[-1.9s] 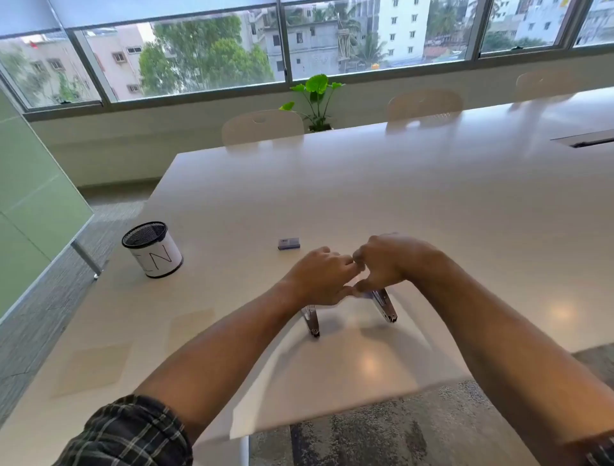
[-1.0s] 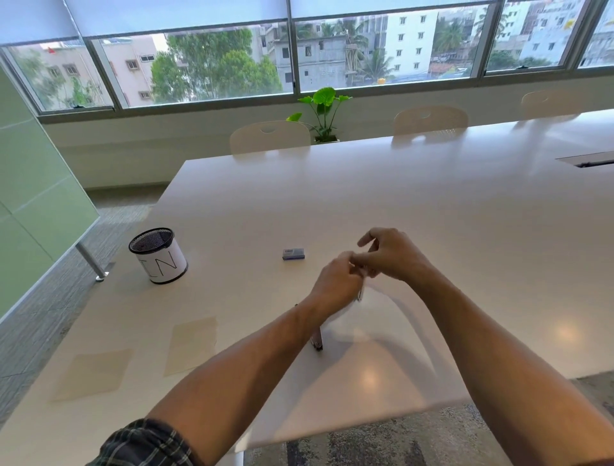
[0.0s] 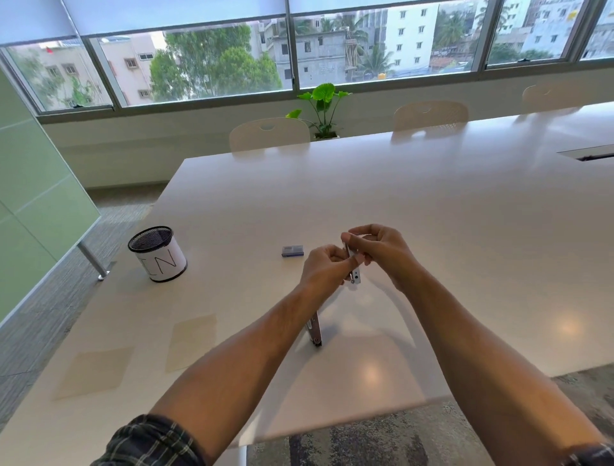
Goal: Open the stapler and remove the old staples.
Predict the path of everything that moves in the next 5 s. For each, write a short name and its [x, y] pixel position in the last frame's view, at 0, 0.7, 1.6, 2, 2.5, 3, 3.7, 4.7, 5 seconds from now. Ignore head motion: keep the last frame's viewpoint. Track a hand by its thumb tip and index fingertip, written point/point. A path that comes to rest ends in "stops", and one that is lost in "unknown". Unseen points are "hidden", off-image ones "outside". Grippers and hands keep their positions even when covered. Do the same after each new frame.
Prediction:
silver stapler with blue tip: [353, 265] [334, 261] [298, 252] [314, 258] [317, 264] [316, 264] [286, 264] [294, 264] [294, 265]
left hand: [364, 254]/[351, 260] [327, 240]/[329, 246] [281, 252]/[271, 250] [292, 263]/[319, 249] [292, 273]/[329, 247] [312, 273]/[310, 256] [281, 267]/[283, 268] [282, 283]/[280, 257] [279, 270]/[278, 264]
right hand: [343, 236]/[348, 237] [329, 230]/[323, 239] [338, 249]/[329, 249] [334, 250]/[324, 254] [329, 252]/[319, 258] [329, 250]/[317, 258] [292, 231]/[293, 238] [316, 276]/[317, 262] [318, 265]/[316, 257]

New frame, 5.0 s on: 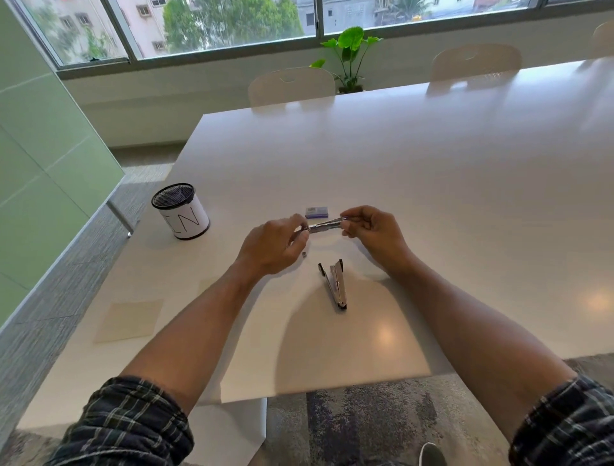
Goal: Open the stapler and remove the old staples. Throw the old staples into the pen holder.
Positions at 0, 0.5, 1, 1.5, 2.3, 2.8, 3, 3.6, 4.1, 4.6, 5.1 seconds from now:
silver stapler with blue tip: [319, 227] [309, 237] [308, 231] [308, 231] [310, 235] [307, 241] [301, 243] [294, 229] stops
small piece of old staples: [304, 255] [304, 255] [304, 255] [304, 255] [304, 255] hidden hidden hidden [280, 222] [225, 197] hidden
left hand: [303, 231]/[303, 225] [289, 247]/[297, 239] [292, 237]/[303, 223] [289, 229]/[296, 226] [291, 237]/[296, 233] [302, 253]/[304, 243] [305, 257]/[306, 252] [294, 252]/[302, 251] [276, 224]/[275, 221] [219, 193]/[219, 193] [170, 205]/[171, 194]
right hand: [343, 227]/[342, 219] [339, 230]/[336, 231] [340, 229]/[336, 230] [338, 228]/[335, 232] [329, 232]/[330, 229] [331, 233]/[331, 234] [317, 237]/[319, 237] [309, 251]/[305, 251] [287, 223]/[281, 220] [232, 189]/[226, 192] [195, 186]/[186, 193]

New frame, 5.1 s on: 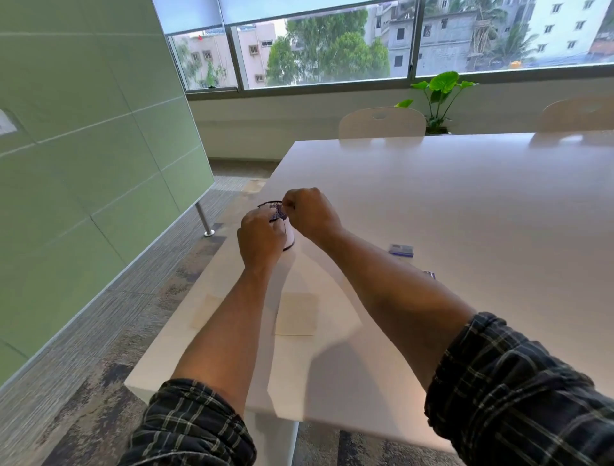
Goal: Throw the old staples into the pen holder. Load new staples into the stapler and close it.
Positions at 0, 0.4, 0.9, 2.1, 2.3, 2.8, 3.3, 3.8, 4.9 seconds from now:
small blue staple box: [401, 251] [401, 251] [401, 251] [401, 251] [401, 251] [399, 250] [391, 244] [385, 243] [379, 243]
left hand: [273, 220]/[275, 210] [271, 220]/[273, 216] [268, 218]/[270, 214] [379, 231]/[382, 224] [379, 240]/[388, 233] [383, 252]/[397, 244] [387, 253]/[387, 239] [378, 258]/[377, 242] [376, 255]/[373, 239]
right hand: [298, 207]/[288, 212] [288, 208]/[282, 213] [282, 207]/[276, 213] [394, 219]/[388, 219] [402, 236]/[398, 234] [409, 259]/[404, 248] [405, 251]/[398, 240] [398, 255]/[398, 238] [395, 242]/[402, 245]

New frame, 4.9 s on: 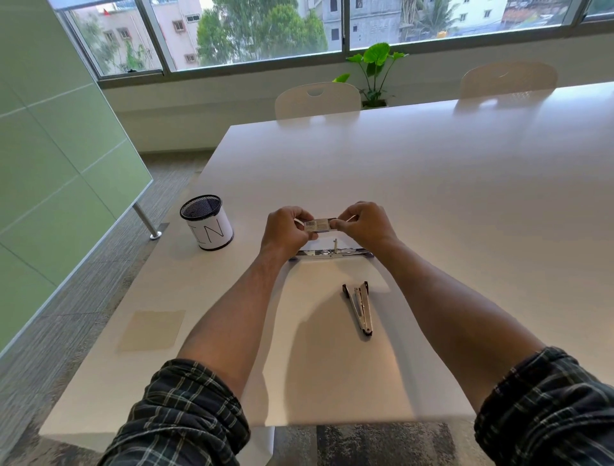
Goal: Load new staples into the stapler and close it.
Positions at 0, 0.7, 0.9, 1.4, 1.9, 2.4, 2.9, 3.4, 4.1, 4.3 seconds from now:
right hand: [333, 223]/[340, 225] [338, 222]/[342, 226] [350, 213]/[353, 214] [342, 224]/[344, 224] [339, 223]/[344, 223] [337, 226]/[338, 223] [343, 216]/[341, 211] [336, 220]/[340, 224] stops

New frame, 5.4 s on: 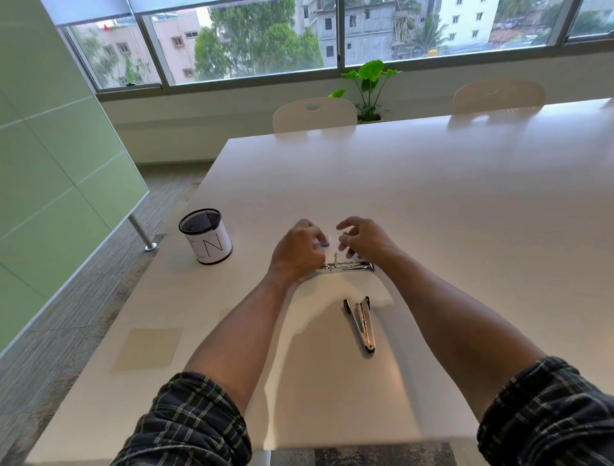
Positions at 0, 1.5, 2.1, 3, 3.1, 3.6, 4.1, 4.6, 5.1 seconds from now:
silver stapler with blue tip: [338, 267] [338, 255] stops
strip of new staples: [342, 236] [342, 244] [338, 250] hidden hidden hidden hidden hidden hidden
left hand: [313, 248]/[324, 245] [314, 262]/[333, 239] [316, 263]/[327, 244] [316, 264]/[330, 248] [315, 264]/[330, 249] [313, 267]/[330, 247] [318, 263]/[332, 244] stops
right hand: [342, 237]/[339, 230] [353, 256]/[347, 246] [343, 256]/[341, 250] [343, 256]/[339, 254] [344, 257]/[339, 255] [343, 256]/[335, 256] [348, 248]/[339, 250] stops

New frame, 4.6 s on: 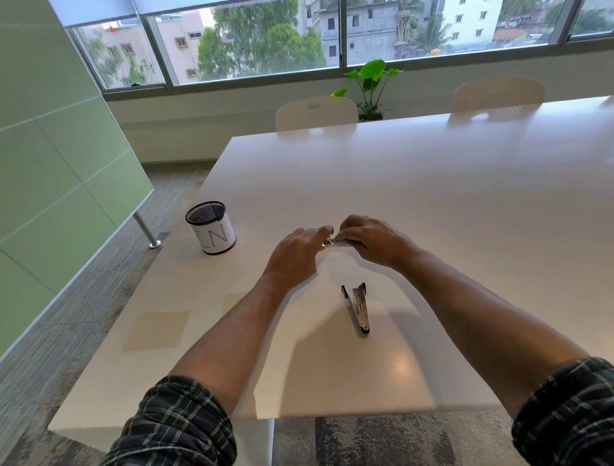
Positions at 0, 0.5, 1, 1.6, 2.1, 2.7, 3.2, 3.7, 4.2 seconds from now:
silver stapler with blue tip: [331, 242] [331, 243] [330, 243] [330, 241] [335, 241] [334, 255] [333, 249] [324, 245] [335, 258]
left hand: [316, 248]/[327, 232] [318, 248]/[327, 231] [315, 249]/[328, 231] [311, 249]/[323, 232] [313, 249]/[329, 232] [327, 259]/[315, 251] [329, 243]/[309, 225] [339, 246]/[317, 219] [342, 254]/[334, 232]
right hand: [344, 239]/[336, 239] [342, 238]/[335, 237] [343, 242]/[332, 240] [370, 238]/[360, 239] [363, 248]/[358, 236] [366, 253]/[363, 247] [352, 228]/[349, 222] [336, 230]/[335, 224] [329, 235]/[327, 248]

